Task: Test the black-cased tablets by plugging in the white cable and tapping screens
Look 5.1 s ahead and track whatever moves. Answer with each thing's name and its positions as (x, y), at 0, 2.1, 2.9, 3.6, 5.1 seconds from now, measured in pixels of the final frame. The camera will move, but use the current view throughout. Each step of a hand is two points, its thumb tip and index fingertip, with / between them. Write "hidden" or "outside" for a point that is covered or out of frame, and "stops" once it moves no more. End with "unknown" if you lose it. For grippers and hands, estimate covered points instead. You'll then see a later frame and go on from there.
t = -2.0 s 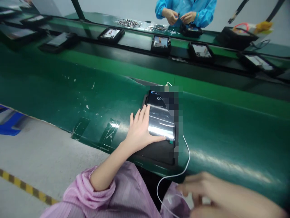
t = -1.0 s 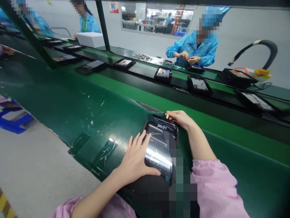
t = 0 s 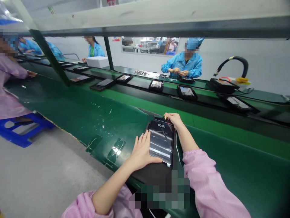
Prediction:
tablet in black tray case: (159, 148) (171, 106) stops
tablet in black tray case: (103, 85) (120, 84) (132, 100) (143, 164) (147, 163)
white cable: (179, 157) hidden (195, 162) (179, 167) (178, 165)
left hand: (162, 161)/(150, 131) (119, 93)/(116, 90) (133, 116)/(131, 116) (141, 189)/(138, 157) (140, 186)/(130, 149)

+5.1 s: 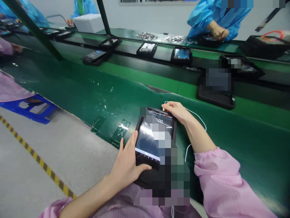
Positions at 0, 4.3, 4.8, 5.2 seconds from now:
white cable: (188, 147) (174, 174) (182, 160) (186, 142)
right hand: (160, 105)/(165, 109) (181, 144)/(182, 143) (187, 105)/(186, 104) (164, 95)/(165, 101)

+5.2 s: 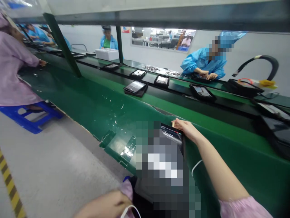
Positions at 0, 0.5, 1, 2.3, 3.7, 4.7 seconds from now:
tablet in black tray case: (164, 167) (167, 161) (168, 156) (171, 162) (205, 125) (225, 112)
white cable: (196, 166) (198, 163) (197, 165) (192, 168) (215, 162) (217, 166)
right hand: (171, 118)/(172, 123) (172, 120)/(175, 127) (171, 121)/(172, 125) (172, 117)/(175, 122) (248, 134)/(253, 139) (240, 135)/(230, 136)

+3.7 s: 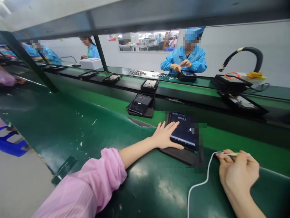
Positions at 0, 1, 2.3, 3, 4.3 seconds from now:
tablet in black tray case: (182, 137) (200, 121) (240, 137) stops
white cable: (199, 184) (197, 194) (159, 198) (162, 201) (183, 193)
left hand: (183, 154)/(177, 124) (191, 140)/(193, 141) (172, 160)/(169, 168) (171, 158)/(163, 169) unknown
right hand: (233, 145)/(240, 150) (220, 149)/(213, 148) (176, 154)/(176, 160) (178, 155)/(173, 168) (178, 159)/(172, 163)

